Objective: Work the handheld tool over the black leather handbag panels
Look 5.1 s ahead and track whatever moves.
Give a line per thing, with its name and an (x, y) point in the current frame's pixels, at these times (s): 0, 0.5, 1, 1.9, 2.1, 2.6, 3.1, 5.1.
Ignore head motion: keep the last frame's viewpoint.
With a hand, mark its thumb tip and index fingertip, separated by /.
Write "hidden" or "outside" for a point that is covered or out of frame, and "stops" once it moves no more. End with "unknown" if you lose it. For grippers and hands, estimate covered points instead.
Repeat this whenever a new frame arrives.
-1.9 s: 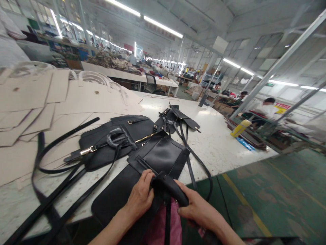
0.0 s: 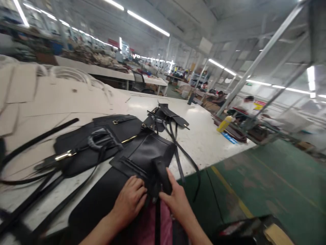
black handheld vacuum nozzle: (163, 176) (177, 201) (167, 196) (179, 196) (172, 204) (127, 165) (175, 158) (151, 152)
black leather handbag panel with straps: (130, 176) (129, 178) (130, 177) (130, 180) (129, 179) (123, 180) (127, 176) (126, 187)
left hand: (144, 194)/(147, 194) (148, 194)/(151, 189) (145, 193)/(144, 196) (141, 192)/(143, 194) (141, 194)/(142, 196) (140, 193)/(144, 193) (164, 174)/(163, 159) (156, 192)/(160, 184)
right hand: (163, 195)/(168, 169) (183, 228)/(179, 193) (172, 215)/(163, 185) (188, 219)/(180, 190) (182, 222)/(175, 194) (136, 176)/(130, 156) (177, 166)/(179, 151) (152, 156)/(151, 143)

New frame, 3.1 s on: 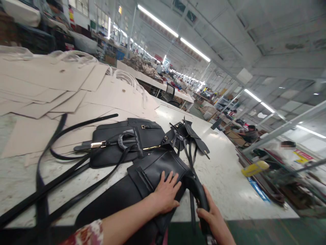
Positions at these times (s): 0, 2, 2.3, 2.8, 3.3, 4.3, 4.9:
black handheld vacuum nozzle: (199, 194) (172, 171) (172, 170) (173, 170) (163, 180) (133, 191) (149, 191)
black leather handbag panel with straps: (142, 187) (136, 199) (136, 198) (140, 196) (127, 211) (130, 213) (134, 209)
left hand: (180, 207)/(182, 185) (166, 226)/(173, 217) (166, 225)/(173, 217) (168, 219)/(173, 216) (118, 193)/(121, 173) (116, 188)/(117, 164) (122, 187)/(123, 179)
right hand: (201, 207)/(204, 186) (173, 177)/(174, 161) (169, 170)/(172, 158) (171, 172)/(172, 161) (165, 190)/(165, 167) (134, 204)/(137, 173) (148, 208)/(157, 179)

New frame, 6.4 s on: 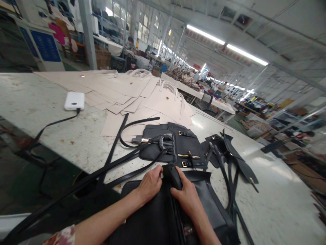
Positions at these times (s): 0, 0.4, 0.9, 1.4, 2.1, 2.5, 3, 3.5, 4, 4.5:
black handheld vacuum nozzle: (173, 180) (218, 204) (226, 241) outside outside (250, 239) (225, 183) (230, 192) (229, 189) (246, 208)
black leather handbag panel with straps: (171, 206) (180, 197) (207, 176) (188, 193) (186, 191) (180, 187) (179, 190) stops
left hand: (158, 179)/(163, 176) (183, 165)/(178, 167) (225, 211)/(221, 213) (176, 216)/(187, 219) (168, 216)/(177, 222) (213, 239)/(217, 213) (208, 236)/(215, 220) (206, 228)/(213, 223) (205, 228)/(213, 225) (204, 234)/(214, 230)
right hand: (176, 188)/(178, 166) (218, 212)/(223, 189) unknown

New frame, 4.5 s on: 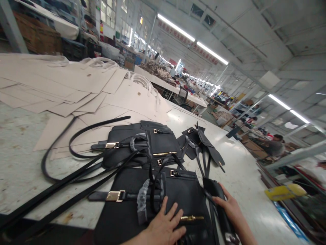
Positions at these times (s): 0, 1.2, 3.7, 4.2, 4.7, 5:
black handheld vacuum nozzle: (215, 195) (167, 187) hidden hidden outside outside
black leather handbag panel with straps: (154, 201) (151, 210) hidden hidden hidden hidden
black leather handbag panel with straps: (143, 146) (143, 146) (137, 176) (128, 189) (130, 186) (127, 186)
left hand: (178, 240)/(188, 231) (137, 222)/(147, 210) (151, 202)/(156, 190) (181, 242)/(189, 230) (164, 202)/(172, 198) (162, 204)/(170, 198)
right hand: (216, 196)/(219, 184) (172, 197)/(169, 174) unknown

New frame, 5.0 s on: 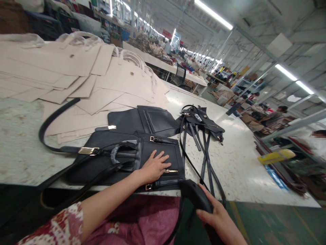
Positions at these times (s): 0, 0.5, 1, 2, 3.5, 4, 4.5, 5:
black handheld vacuum nozzle: (197, 197) (188, 189) (172, 196) (131, 214) hidden hidden (197, 166) (192, 152)
black leather handbag panel with straps: (132, 161) (132, 161) (131, 165) (136, 170) hidden hidden (134, 168) (135, 169)
left hand: (166, 171)/(172, 167) (165, 172)/(171, 168) (129, 157)/(137, 152) (126, 162)/(131, 163) unknown
right hand: (201, 211)/(199, 186) (191, 200)/(190, 177) unknown

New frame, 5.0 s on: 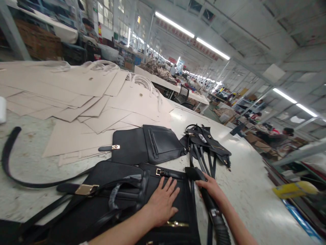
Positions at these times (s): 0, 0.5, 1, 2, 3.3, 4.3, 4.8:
black handheld vacuum nozzle: (201, 182) (194, 184) (189, 176) (169, 169) (159, 182) outside hidden
black leather handbag panel with straps: (138, 199) (138, 199) (138, 199) (136, 200) (134, 212) (139, 214) (182, 190)
right hand: (199, 184)/(197, 175) (198, 194)/(194, 176) (192, 183)/(187, 169) (169, 176)/(168, 160) (163, 190)/(155, 175) outside unknown

